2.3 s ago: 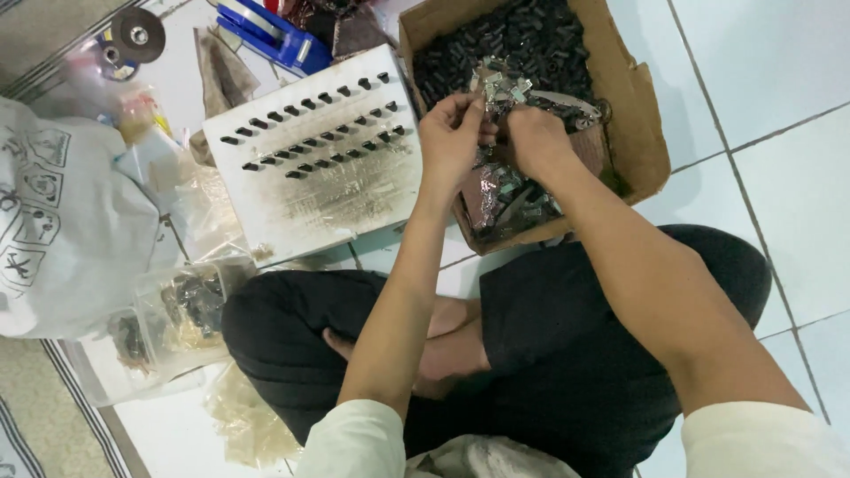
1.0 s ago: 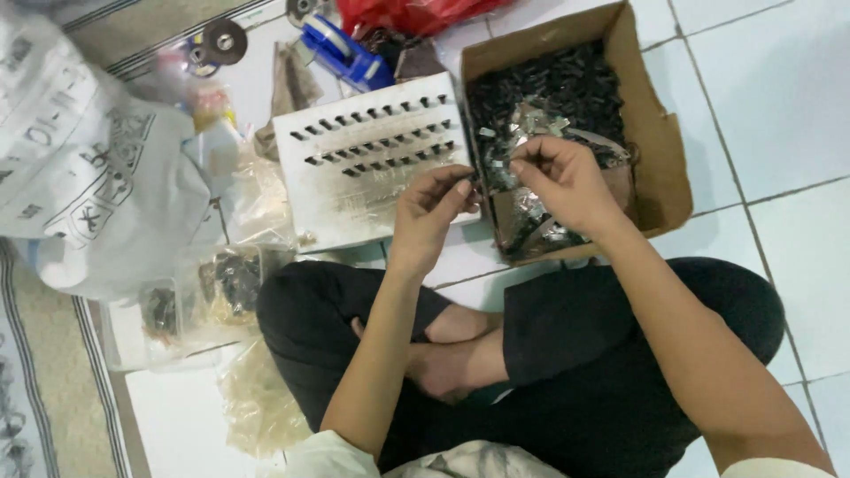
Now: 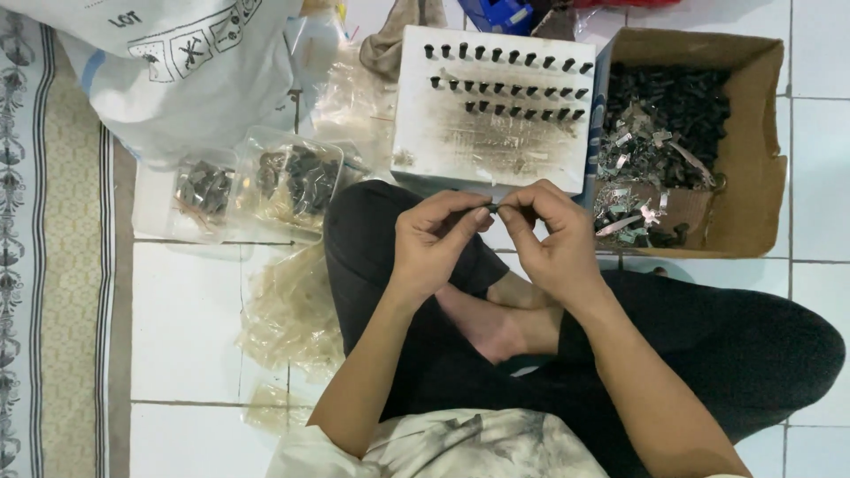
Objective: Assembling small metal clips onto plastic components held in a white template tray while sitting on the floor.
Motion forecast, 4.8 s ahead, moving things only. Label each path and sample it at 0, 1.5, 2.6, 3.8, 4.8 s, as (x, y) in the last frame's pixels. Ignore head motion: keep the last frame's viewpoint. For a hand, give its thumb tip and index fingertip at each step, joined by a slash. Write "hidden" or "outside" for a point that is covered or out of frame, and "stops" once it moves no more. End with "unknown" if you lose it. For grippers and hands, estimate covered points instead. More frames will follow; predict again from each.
black plastic component: (493, 207) (451, 107) stops
left hand: (486, 213)/(490, 199) (452, 141)/(437, 107) (459, 129)/(445, 152) (688, 121)/(691, 116) (679, 132)/(675, 129)
right hand: (502, 204)/(500, 210) (454, 111)/(451, 101) (528, 98)/(535, 80) (706, 175)/(696, 176) (695, 141)/(694, 139)

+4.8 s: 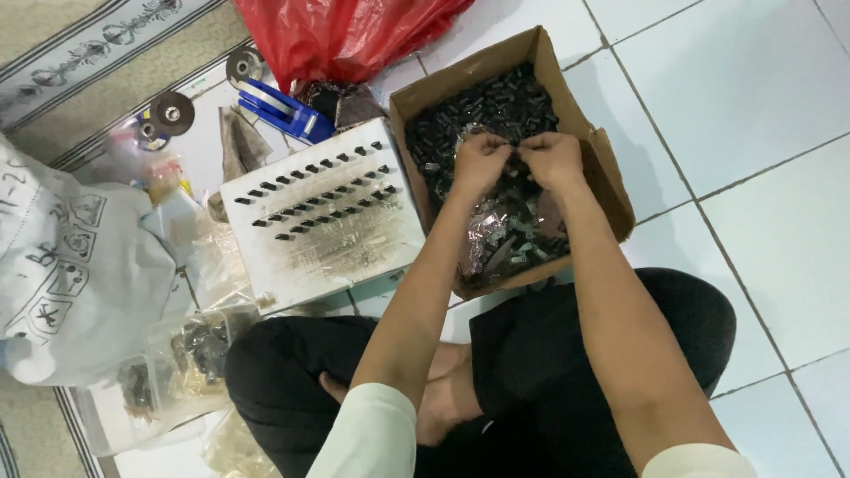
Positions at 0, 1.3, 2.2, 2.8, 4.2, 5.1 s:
black plastic component: (518, 149) (384, 211) (232, 267) (241, 270) (268, 244) (270, 246)
small metal clip: (509, 149) (260, 272) (180, 302) (189, 303) hidden hidden
left hand: (507, 145)/(506, 140) (258, 280)/(252, 261) (174, 308)/(164, 293) (193, 304)/(180, 294) (236, 293)/(235, 266) (187, 305)/(183, 286)
right hand: (521, 149)/(524, 144) (357, 229)/(359, 218) (191, 292)/(187, 287) (197, 301)/(185, 301) (248, 262)/(224, 259) (259, 309)/(247, 311)

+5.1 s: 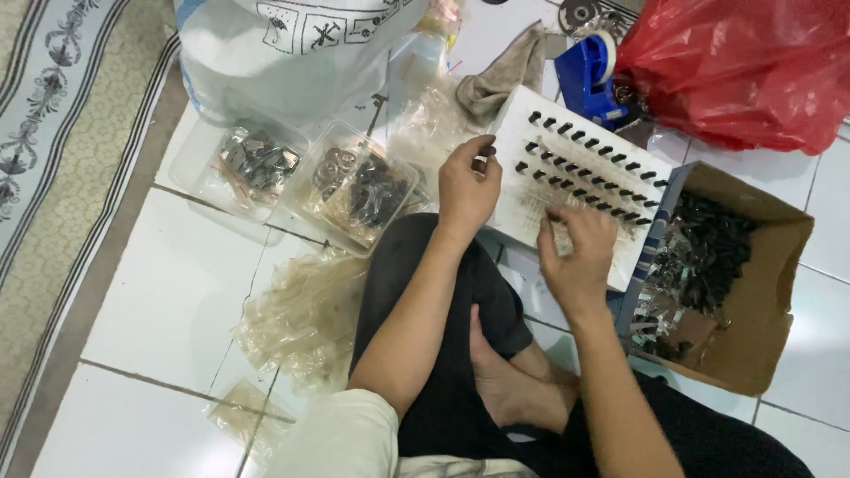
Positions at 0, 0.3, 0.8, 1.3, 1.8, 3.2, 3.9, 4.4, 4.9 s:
small clear plastic bag: hidden hidden hidden (361, 416) (582, 440) (641, 326) (648, 321) (641, 283) (640, 301)
left hand: (490, 159)/(492, 139) (412, 227)/(413, 214) (339, 313)/(340, 311) (350, 386)/(341, 392) (628, 475)/outside (634, 353)/(624, 320) (638, 315)/(641, 306) (636, 305)/(643, 290) (647, 295)/(648, 295)
right hand: (547, 219)/(545, 213) (526, 325)/(528, 315) (549, 332)/(544, 327) (567, 361)/(565, 346) (651, 463)/(655, 453) (643, 348)/(668, 314) (643, 338)/(639, 332) (643, 302)/(664, 263) (645, 307)/(647, 291)

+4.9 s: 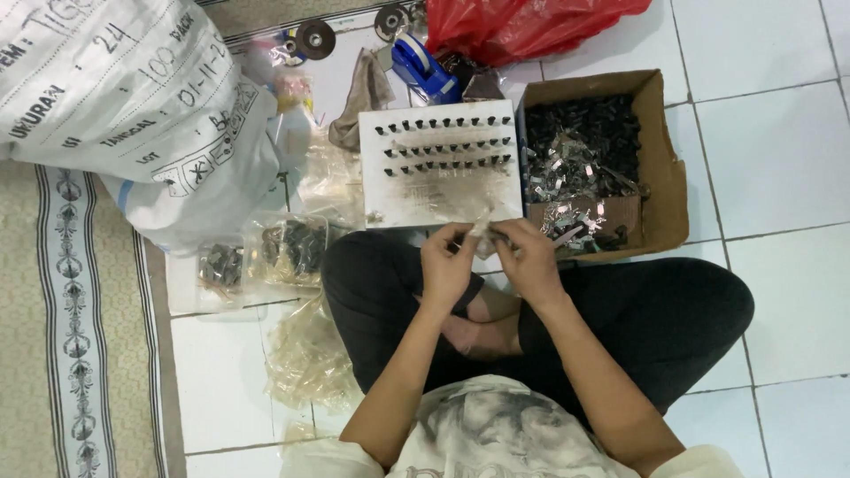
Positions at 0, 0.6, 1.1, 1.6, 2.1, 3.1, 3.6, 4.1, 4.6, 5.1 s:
small clear plastic bag: (482, 236) (498, 236) (474, 222) (476, 221) (473, 222) (453, 212) (458, 208) (457, 201) stops
black plastic component: (505, 141) (505, 141) (505, 141) (505, 141) (505, 141) (508, 143) (469, 201) hidden hidden hidden
black plastic component: (506, 119) (506, 119) (506, 119) (506, 119) (506, 119) (506, 119) (506, 119) (506, 119) (493, 120) (459, 179)
left hand: (478, 231)/(480, 230) (486, 230)/(488, 230) (463, 237)/(461, 215) (467, 232)/(463, 208) (459, 235)/(459, 228) (444, 226)/(444, 213) (451, 206)/(451, 198) (438, 209)/(437, 200) (432, 214)/(433, 205) (437, 205)/(436, 195)
right hand: (495, 236)/(486, 225) (509, 223)/(505, 211) (509, 218)/(513, 204) (492, 226)/(490, 210) (495, 224)/(498, 205) (511, 156)/(506, 142) (460, 204)/(457, 192) (473, 188)/(468, 177) (497, 124)/(487, 113) (460, 187)/(456, 173)

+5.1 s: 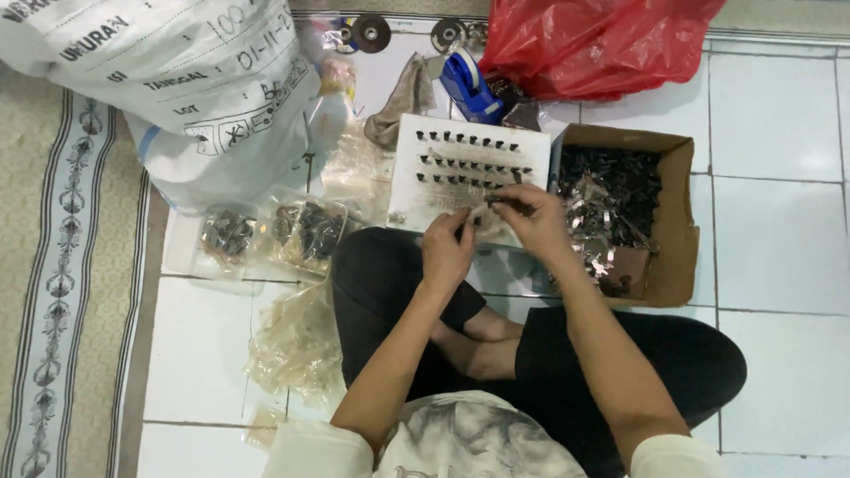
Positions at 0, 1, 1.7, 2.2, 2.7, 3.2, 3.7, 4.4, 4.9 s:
small clear plastic bag: (483, 222) (480, 232) (481, 228) (480, 225) (477, 227) (467, 228) (474, 222) (453, 221) (461, 221)
left hand: (470, 219)/(469, 209) (465, 229)/(468, 219) (468, 221)/(467, 213) (468, 215)/(468, 210) (465, 219)/(467, 210) (452, 224)/(453, 214) (460, 212)/(461, 204) (437, 217)/(438, 208) (452, 209)/(452, 202)
right hand: (496, 206)/(495, 192) (527, 180)/(538, 158) (521, 185)/(526, 174) (528, 186)/(532, 173) (491, 224)/(484, 213) (514, 191)/(514, 169) (477, 223)/(470, 204) (497, 187)/(499, 159) (462, 218)/(458, 207)

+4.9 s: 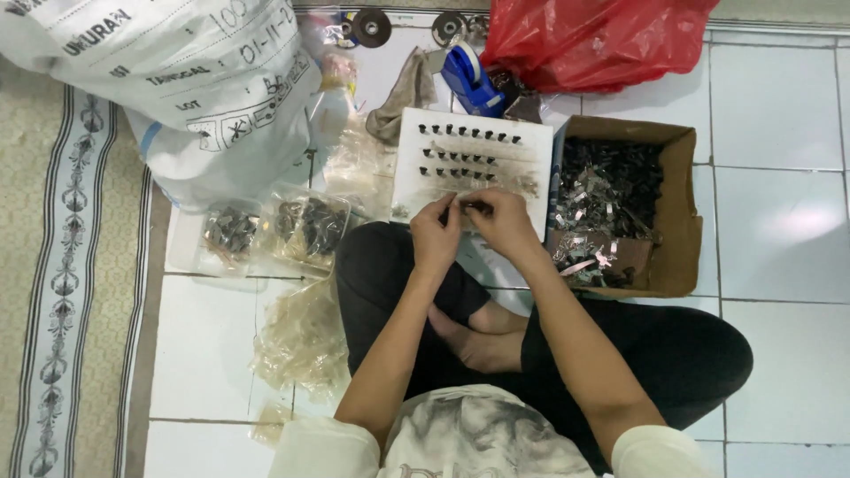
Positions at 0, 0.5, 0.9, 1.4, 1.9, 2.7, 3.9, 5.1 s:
small clear plastic bag: (465, 212) (456, 210) (449, 207) (453, 205) (440, 195) (453, 207) (447, 204) (449, 198)
left hand: (456, 200)/(456, 193) (440, 203)/(439, 197) (432, 205)/(432, 197) (439, 199)/(439, 192) (423, 190)/(422, 181) (437, 207)/(436, 211) (436, 198)/(434, 192) (443, 198)/(443, 190)
right hand: (466, 210)/(462, 199) (472, 203)/(463, 185) (486, 191)/(489, 152) (468, 196)/(461, 184) (455, 221)/(460, 212) (483, 194)/(480, 176) (455, 200)/(446, 191) (449, 203)/(447, 192)

